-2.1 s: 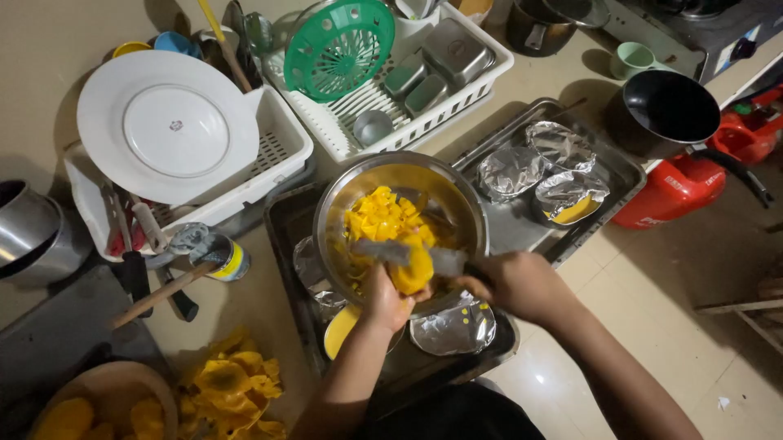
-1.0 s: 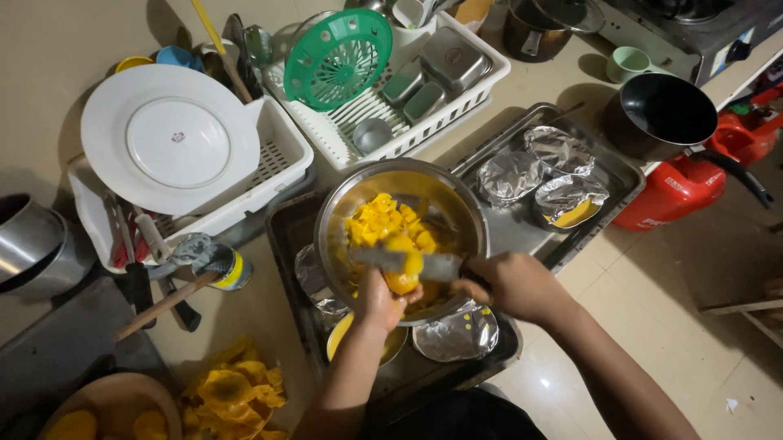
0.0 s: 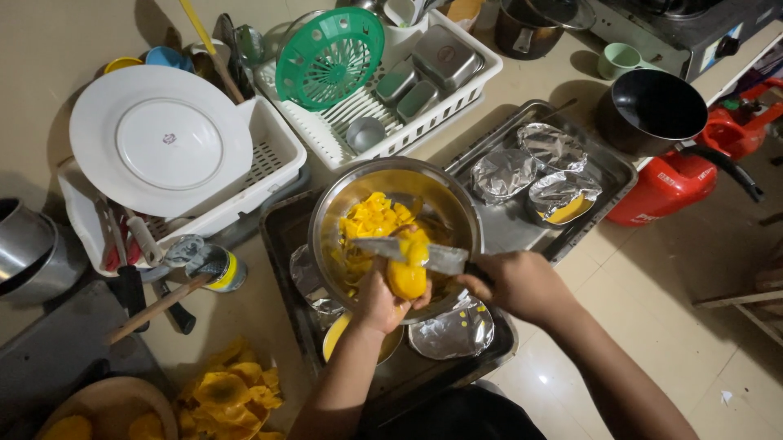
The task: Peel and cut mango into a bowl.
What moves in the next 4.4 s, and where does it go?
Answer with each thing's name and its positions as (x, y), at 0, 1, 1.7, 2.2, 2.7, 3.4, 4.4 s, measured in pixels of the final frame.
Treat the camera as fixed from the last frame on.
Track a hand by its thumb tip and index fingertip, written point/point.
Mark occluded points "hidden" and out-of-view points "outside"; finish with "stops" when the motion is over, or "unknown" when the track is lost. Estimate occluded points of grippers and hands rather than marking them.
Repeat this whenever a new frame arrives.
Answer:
kitchen knife with black handle: (440, 258) (443, 272) (444, 263) (444, 261) (437, 276) (436, 275) (433, 270)
peeled mango: (407, 268) (405, 263) (410, 271) (412, 273) (404, 253) stops
left hand: (384, 244)/(414, 233) (377, 244)/(410, 231) (386, 247)/(422, 238) (391, 249)/(422, 231) (376, 242)/(401, 235) (376, 241)/(400, 229) (379, 251)/(400, 242)
right hand: (461, 283)/(469, 269) (470, 296)/(477, 281) (468, 285)/(477, 275) (466, 285)/(469, 272) (459, 296)/(472, 290) (462, 297)/(478, 289) (456, 293)/(467, 286)

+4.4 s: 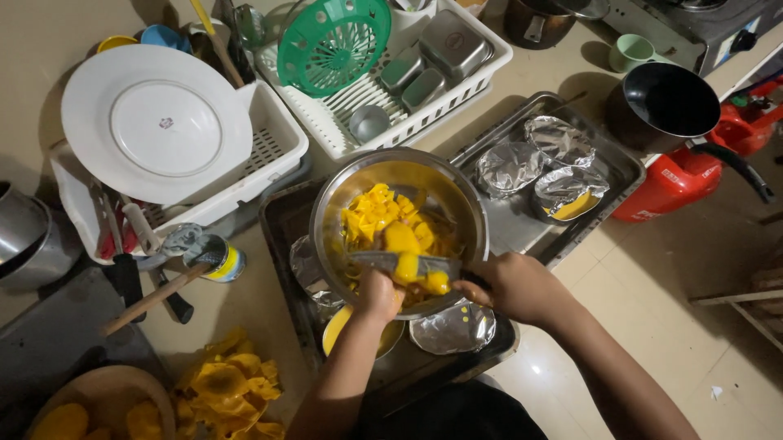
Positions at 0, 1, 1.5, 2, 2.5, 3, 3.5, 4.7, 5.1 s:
kitchen knife with black handle: (436, 266) (440, 259) (438, 262) (436, 251) (436, 259) (438, 254) (451, 222) (485, 252) (501, 283)
peeled mango: (401, 247) (407, 262) (398, 251) (408, 269) (412, 255) (415, 266) (415, 254) (400, 239) (415, 260)
left hand: (380, 245)/(401, 237) (385, 244)/(412, 233) (379, 242)/(404, 225) (389, 244)/(419, 231) (378, 235)/(416, 222) (388, 241)/(417, 226) (433, 267)/(419, 223) (369, 219)/(401, 214) (419, 239)/(417, 221)
right hand: (458, 291)/(469, 283) (463, 282)/(478, 278) (458, 285)/(471, 280) (458, 276)/(474, 273) (462, 283)/(477, 280) (462, 277)/(477, 273) (469, 248)/(485, 250) (501, 286)/(512, 299) (521, 320)/(529, 343)

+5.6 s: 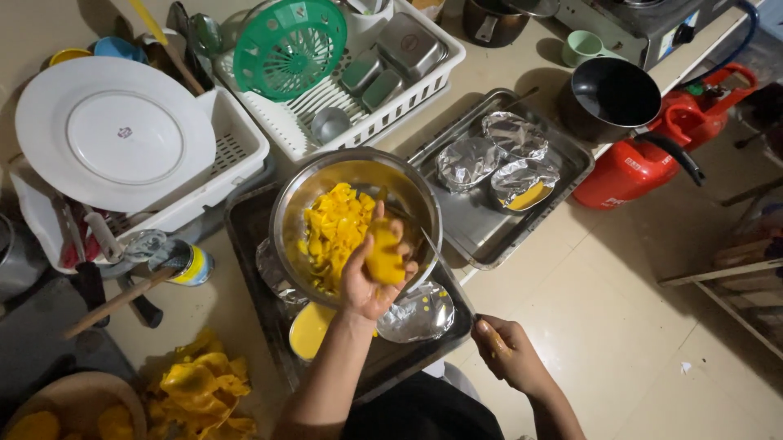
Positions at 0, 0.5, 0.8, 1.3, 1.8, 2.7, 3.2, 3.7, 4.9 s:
kitchen knife with black handle: (455, 284) (438, 275) (429, 272) (408, 297) (406, 285) (395, 277) (400, 254) (390, 275) (382, 265)
peeled mango: (385, 254) (366, 255) (356, 263) (372, 262) (374, 273) stops
left hand: (365, 237)/(379, 204) (338, 228)/(361, 211) (336, 241)/(361, 232) (351, 238)/(375, 239) (346, 247)/(372, 245) (348, 249)/(368, 251) (342, 252)/(364, 248) (346, 246)/(370, 247) (342, 251)/(354, 240)
right hand: (480, 317)/(486, 350) (463, 305)/(466, 335) (454, 303)/(458, 333) (431, 323)/(442, 320) (427, 313)/(443, 305) (414, 302)/(427, 296) (420, 278)/(433, 281) (412, 296)/(422, 281) (406, 289)/(421, 282)

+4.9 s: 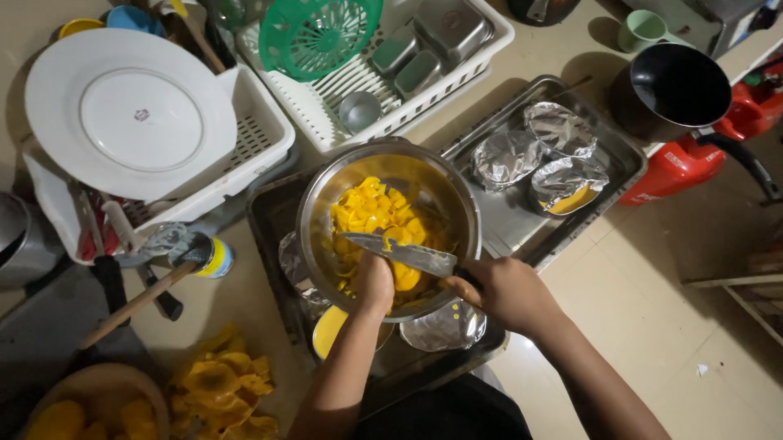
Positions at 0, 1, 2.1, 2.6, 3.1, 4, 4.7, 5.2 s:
kitchen knife with black handle: (423, 258) (428, 266) (427, 273) (428, 275) (424, 269) (425, 270) (424, 273) (419, 274)
peeled mango: (404, 262) (397, 257) (404, 249) stops
left hand: (374, 239)/(385, 228) (367, 226)/(391, 227) (384, 223)/(406, 231) (382, 220)/(402, 225) (381, 222)/(403, 225) (389, 222)/(411, 224) (381, 216)/(401, 220) (390, 218)/(408, 221)
right hand: (449, 284)/(462, 276) (452, 296)/(460, 303) (455, 297)/(471, 291) (458, 298)/(475, 292) (454, 293)/(472, 285) (456, 293)/(471, 284) (455, 295)/(472, 286) (451, 299)/(467, 283)

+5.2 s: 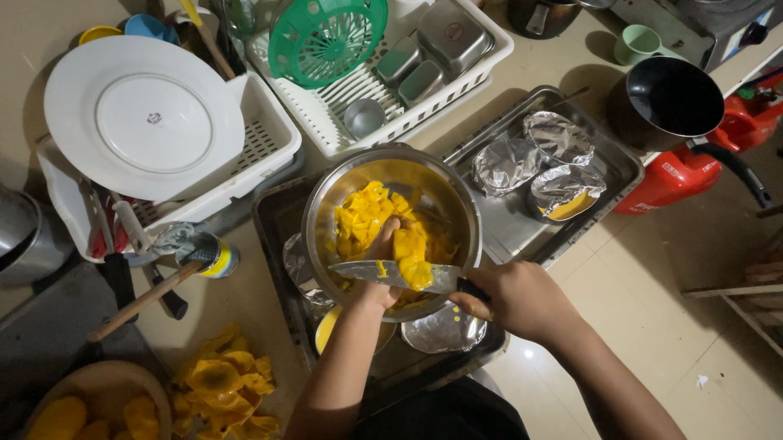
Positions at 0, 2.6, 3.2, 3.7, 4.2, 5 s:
kitchen knife with black handle: (421, 276) hidden (534, 316) (524, 287) (512, 252) (433, 299)
peeled mango: (410, 249) hidden hidden (476, 278) (476, 299) (403, 277)

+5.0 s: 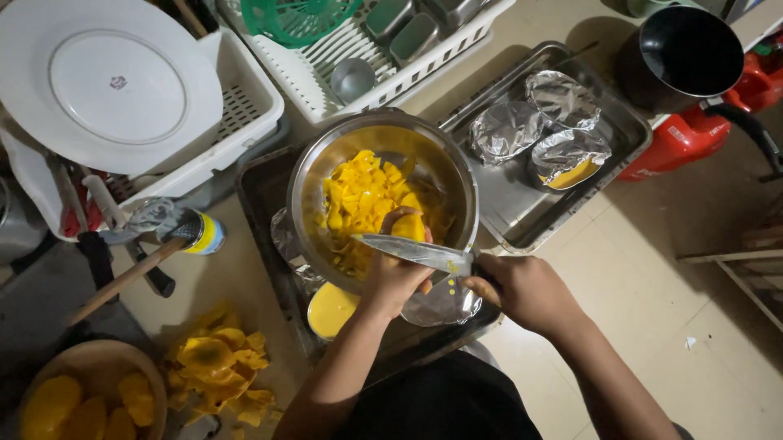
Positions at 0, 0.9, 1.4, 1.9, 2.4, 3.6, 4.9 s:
kitchen knife with black handle: (440, 258) (427, 255) (424, 252) (412, 253) (410, 250) (428, 226) (423, 248)
peeled mango: (409, 236) (400, 238) (401, 237) (397, 239) (391, 235) (398, 250) (409, 250)
left hand: (437, 251)/(418, 215) (430, 259)/(407, 219) (430, 265)/(408, 215) (437, 263)/(418, 236) (416, 247)/(386, 211) (419, 253)/(391, 226) (431, 266)/(429, 250)
right hand: (464, 285)/(479, 271) (451, 277)/(467, 266) (447, 276)/(472, 264) (430, 275)/(455, 263) (428, 277)/(453, 263) (443, 251)/(455, 246) (444, 268)/(448, 262)

